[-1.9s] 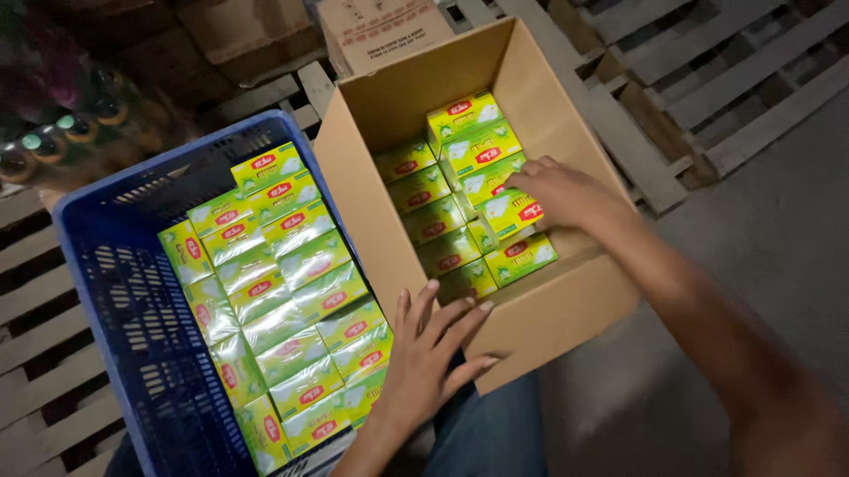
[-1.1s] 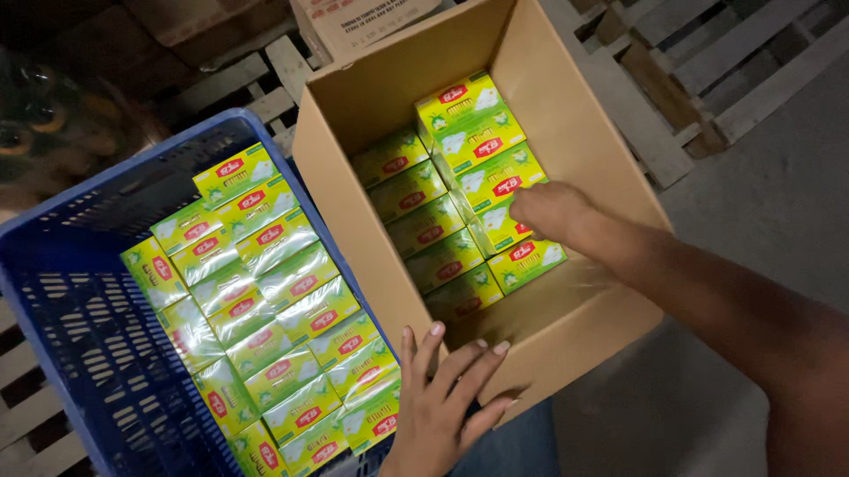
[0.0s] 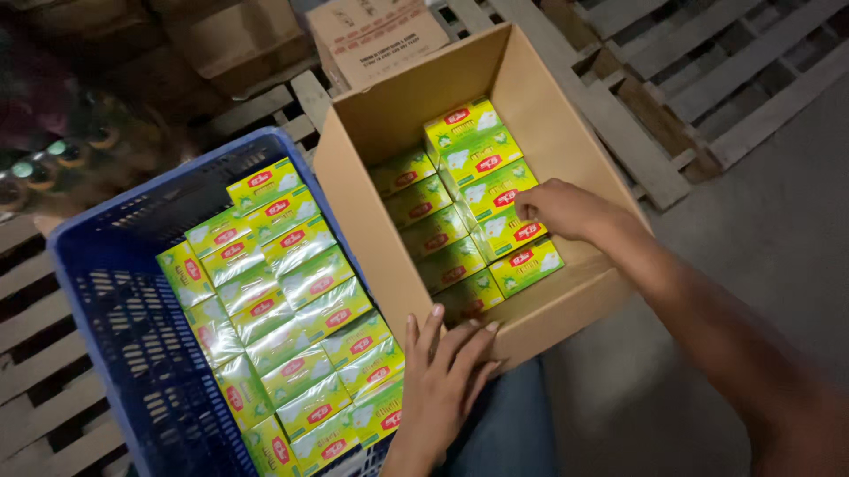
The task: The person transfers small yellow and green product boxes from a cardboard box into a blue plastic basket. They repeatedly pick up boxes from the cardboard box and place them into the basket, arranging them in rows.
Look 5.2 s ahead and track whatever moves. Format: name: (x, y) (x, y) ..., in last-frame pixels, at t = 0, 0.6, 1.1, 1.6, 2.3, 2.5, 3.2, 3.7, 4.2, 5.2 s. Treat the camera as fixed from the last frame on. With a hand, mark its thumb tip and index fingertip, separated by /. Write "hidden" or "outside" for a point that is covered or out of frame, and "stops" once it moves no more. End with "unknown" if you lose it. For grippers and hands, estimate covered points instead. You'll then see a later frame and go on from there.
open cardboard box: (480, 205) (488, 219) (494, 218) (494, 218) (494, 218) (494, 218) (494, 218) (481, 205) stops
yellow-green product box: (379, 416) (379, 416) (379, 416) (390, 408) (315, 408) (299, 439) (443, 336) (531, 251) (540, 267) (531, 275)
left hand: (494, 362)/(493, 327) (488, 402)/(471, 357) (366, 474)/(355, 412) (358, 435)/(350, 384) (319, 448)/(281, 410) outside/(256, 433) (426, 372)/(366, 287) (501, 363)/(508, 335) (501, 362)/(506, 335) (492, 366)/(498, 341)
right hand: (537, 216)/(530, 224) (480, 343)/(474, 335) (448, 407)/(443, 401) (446, 403)/(438, 397) (433, 442)/(424, 424) (439, 455)/(429, 435) (467, 351)/(414, 274) (552, 274)/(503, 225) (548, 275)/(527, 247) (515, 286)/(473, 255)

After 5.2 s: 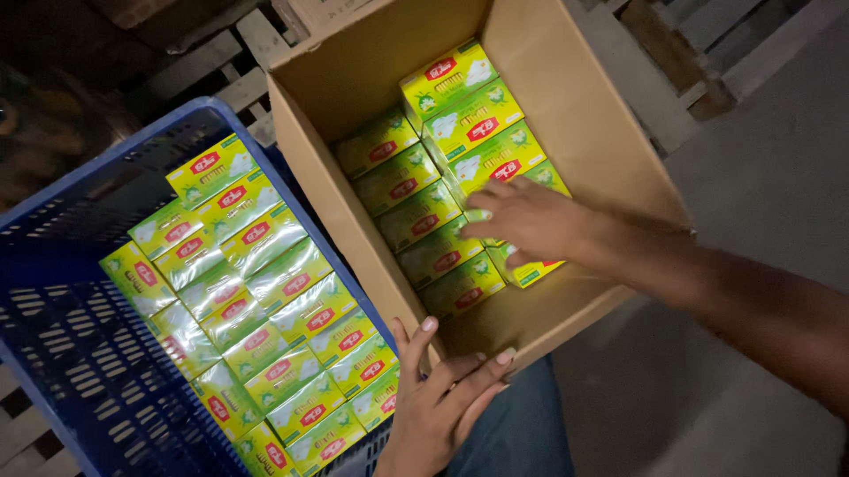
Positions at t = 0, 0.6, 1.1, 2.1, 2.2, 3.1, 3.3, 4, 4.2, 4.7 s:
open cardboard box: (475, 179) (475, 177) (483, 168) (480, 161) (486, 156) (481, 157) (482, 158) (456, 125) (463, 135) (471, 160)
yellow-green product box: (533, 260) (349, 130) stops
left hand: (496, 384)/(502, 362) (496, 382)/(505, 358) (496, 384)/(504, 361) (494, 366)/(508, 345) (475, 355)/(489, 338) (448, 306)/(333, 244) (379, 279)/(295, 198) (324, 173)/(269, 119) (310, 153)/(276, 133) (498, 320)/(356, 280)
right hand: (514, 268)/(465, 237) (503, 264)/(470, 220) (442, 204)/(411, 157) (622, 148)/(619, 146) (627, 151)/(621, 149) (543, 317)/(586, 254) (471, 329)/(553, 263) (606, 212)/(641, 184) (593, 238)/(635, 222) (563, 312)/(599, 308)

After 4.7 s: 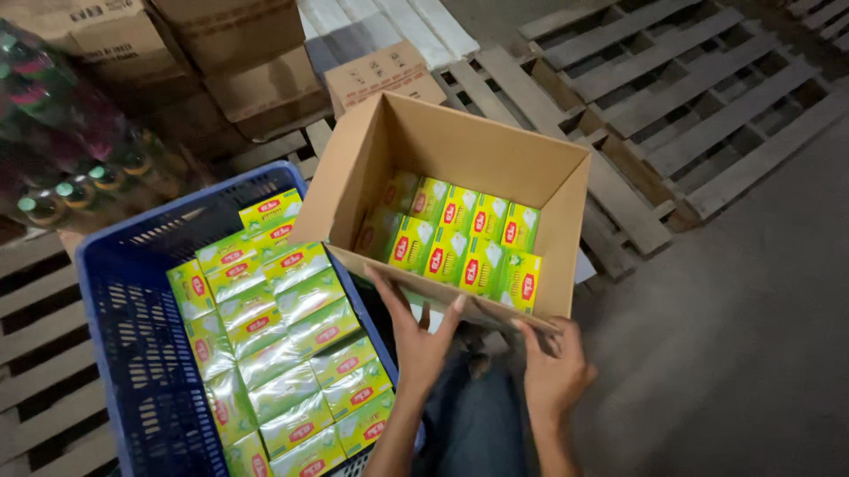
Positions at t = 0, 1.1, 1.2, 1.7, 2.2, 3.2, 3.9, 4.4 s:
open cardboard box: (458, 212) (437, 222) (441, 219) (448, 213) (451, 215) stops
left hand: (459, 300)/(367, 270) (359, 251)/(324, 184) (367, 244)/(332, 178) (382, 259)/(352, 231) (381, 260)/(358, 229) (319, 385)/(300, 356) (326, 364)/(300, 329) (332, 367)/(301, 333)
right hand: (518, 326)/(545, 324) (489, 317)/(518, 266) (507, 314)/(524, 282) (524, 304)/(540, 279) (522, 313)/(541, 285) (500, 340)/(493, 327) (362, 417)/(356, 412) (365, 413)/(361, 407)

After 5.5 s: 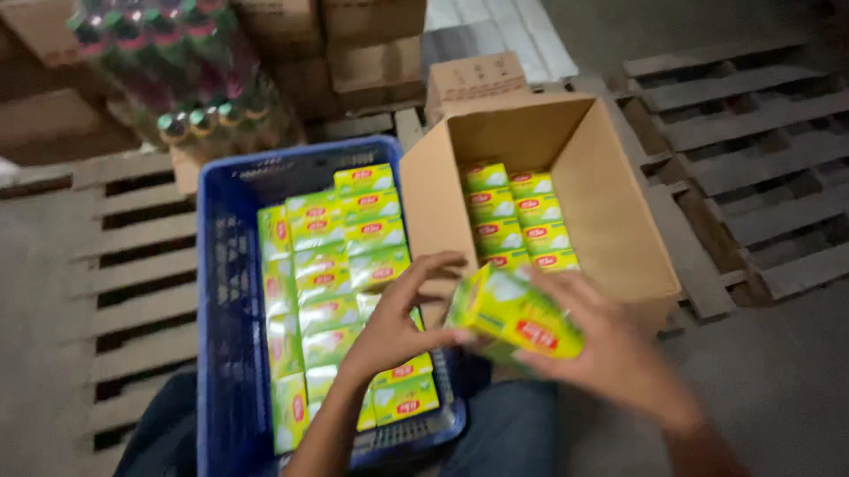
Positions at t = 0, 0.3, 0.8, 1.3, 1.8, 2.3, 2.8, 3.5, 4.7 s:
open cardboard box: (544, 219) (548, 229) (534, 231) (544, 231) stops
yellow-green product box: (517, 318) (577, 191) (541, 161) (533, 175) stops
yellow-green product box: (381, 268) (381, 268) (381, 268) (381, 268) (381, 268) (381, 268) (381, 268) (384, 275) (359, 416)
left hand: (471, 333)/(464, 263) (493, 290)/(489, 233) (489, 283)/(482, 241) (488, 282)/(494, 242) (487, 276)/(457, 232) (485, 287)/(458, 244) (369, 319)/(358, 294) (384, 297)/(355, 270) (342, 451)/(344, 381)
right hand: (522, 358)/(523, 268) (584, 225)/(579, 160) (563, 177)/(542, 161) (537, 189)/(533, 181) (547, 192)/(539, 179) (552, 198)/(549, 179) (395, 351)/(383, 342) (381, 362)/(373, 356) (367, 451)/(361, 380)

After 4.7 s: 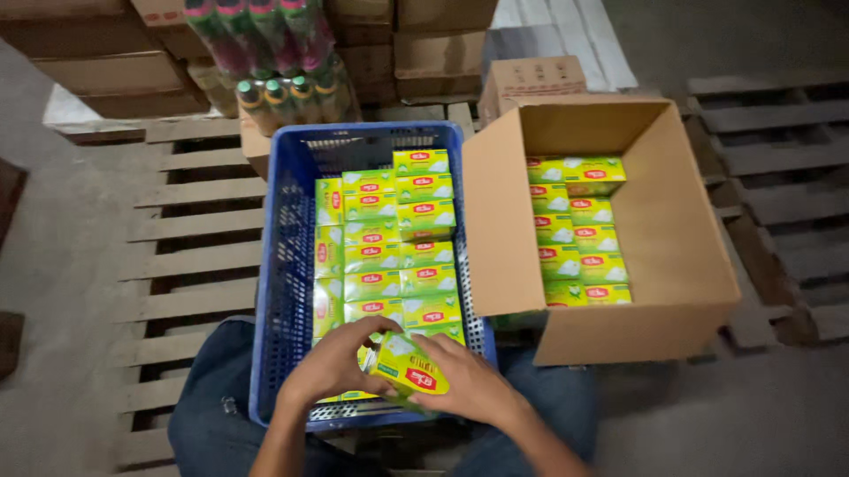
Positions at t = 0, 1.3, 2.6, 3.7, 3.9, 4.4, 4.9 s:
open cardboard box: (600, 228) (600, 215) (615, 212) (571, 212) stops
yellow-green product box: (409, 367) (598, 190) (603, 199) stops
yellow-green product box: (329, 201) (329, 201) (329, 201) (329, 201) (329, 201) (331, 201) (329, 183)
left hand: (392, 395)/(399, 334) (568, 306)/(560, 292) (567, 305)/(560, 280) (345, 291)/(320, 274) (350, 255)/(321, 240) (347, 201)/(323, 208) (343, 195)/(314, 183)
right hand: (413, 401)/(412, 337) (594, 211)/(594, 169) (565, 170)/(559, 136) (426, 354)/(420, 333) (431, 357)/(427, 337) unknown

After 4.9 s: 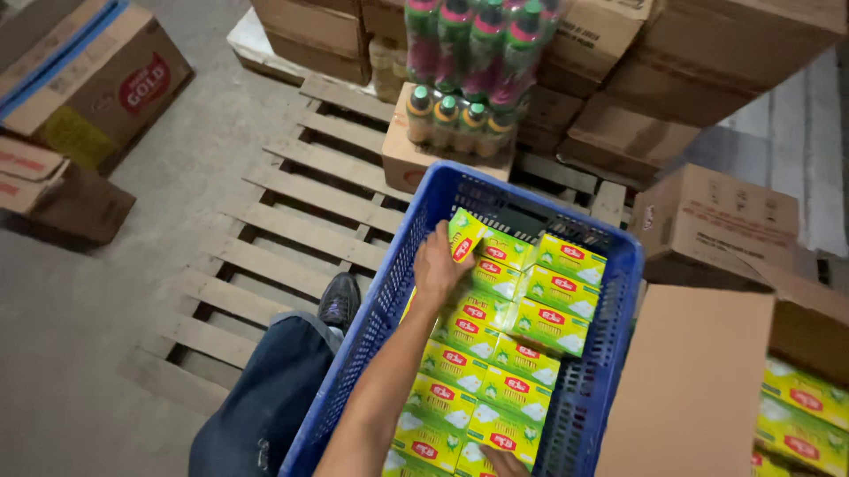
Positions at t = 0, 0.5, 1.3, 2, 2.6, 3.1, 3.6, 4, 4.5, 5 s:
open cardboard box: (756, 391) (756, 391) (756, 391) (755, 476) (760, 476) outside outside stops
yellow-green product box: (463, 237) (535, 408) outside (773, 467) (756, 467) (748, 461) outside stops
left hand: (471, 255)/(446, 227) (507, 434)/(537, 355) outside outside outside outside outside outside/(502, 441) (489, 391)/(495, 357) (542, 361)/(528, 308)
right hand: (474, 474)/(477, 443) outside outside outside/(788, 448) outside/(762, 469) outside/(757, 473) outside/(830, 455) outside outside/(497, 455) (498, 472)/(498, 450)

